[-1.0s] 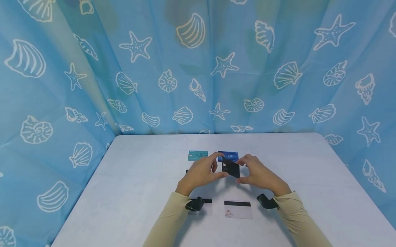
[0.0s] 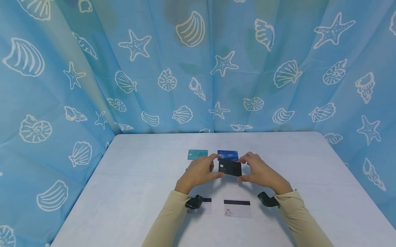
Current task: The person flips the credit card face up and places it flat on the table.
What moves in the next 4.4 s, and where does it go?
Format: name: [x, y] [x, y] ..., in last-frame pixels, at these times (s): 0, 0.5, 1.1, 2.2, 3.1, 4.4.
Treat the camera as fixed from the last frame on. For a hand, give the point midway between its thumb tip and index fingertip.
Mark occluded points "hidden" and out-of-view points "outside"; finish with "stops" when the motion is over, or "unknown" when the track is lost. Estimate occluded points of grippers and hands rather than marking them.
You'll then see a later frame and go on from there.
black chip card: [230, 167] [229, 169] [229, 171] [229, 175] stops
left hand: [225, 164] [224, 166] [223, 170] [223, 173] stops

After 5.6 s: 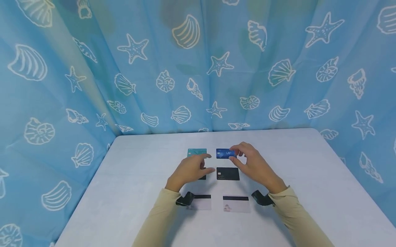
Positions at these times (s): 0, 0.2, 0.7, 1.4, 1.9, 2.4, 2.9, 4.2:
left hand: [215, 163] [213, 162] [205, 174] [196, 193] [193, 197] stops
right hand: [232, 154] [228, 156] [219, 164] [210, 181] [209, 193] [210, 199] stops

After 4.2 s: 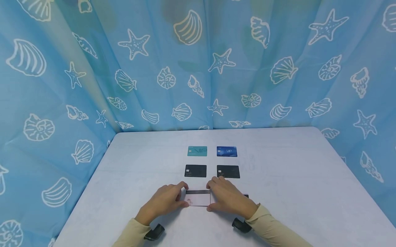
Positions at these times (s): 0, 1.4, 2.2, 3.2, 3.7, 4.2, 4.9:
pale pink floral card: [197, 198] [199, 196] [201, 194] [200, 193] [200, 192] [203, 191] [204, 190]
left hand: [192, 194] [204, 190] [208, 191] [207, 190] [206, 189] [207, 187] [207, 186]

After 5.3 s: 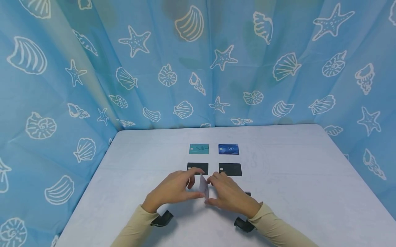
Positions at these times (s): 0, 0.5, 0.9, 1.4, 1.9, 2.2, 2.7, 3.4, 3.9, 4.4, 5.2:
pale pink floral card: [204, 187] [203, 184] [202, 183] [200, 184] [199, 185] [198, 187] [196, 190] [195, 192] stops
left hand: [206, 181] [202, 180] [199, 180] [196, 181] [195, 182] [194, 185] [194, 187] stops

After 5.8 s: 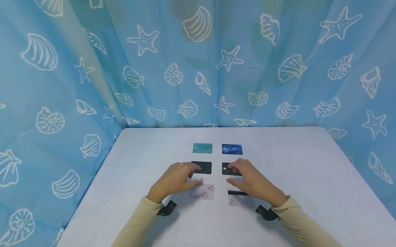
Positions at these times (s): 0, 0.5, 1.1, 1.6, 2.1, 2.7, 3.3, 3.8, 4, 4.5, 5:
pale pink floral card: [241, 199] [241, 199] [241, 199] [241, 199] [243, 202] [238, 200] [232, 201] [232, 201] [232, 202] [230, 204] [229, 203]
left hand: [204, 175] [216, 171] [232, 185] [234, 191] [233, 194] stops
right hand: [230, 172] [248, 171] [251, 189] [251, 195] [250, 197] stops

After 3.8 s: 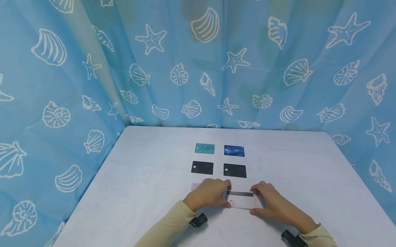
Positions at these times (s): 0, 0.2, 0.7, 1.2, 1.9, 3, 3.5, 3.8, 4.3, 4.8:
pale pink floral card: [241, 200] [241, 200] [241, 200] [241, 199] [241, 196] [240, 194] [237, 191] [236, 190] stops
left hand: [232, 195] [232, 196] [231, 195] [231, 195] [232, 193] [241, 190] [243, 188] [242, 188] [240, 186] [242, 182]
right hand: [250, 199] [250, 199] [250, 198] [249, 197] [249, 194] [246, 190] [241, 186] [239, 186] [239, 186] [235, 186]

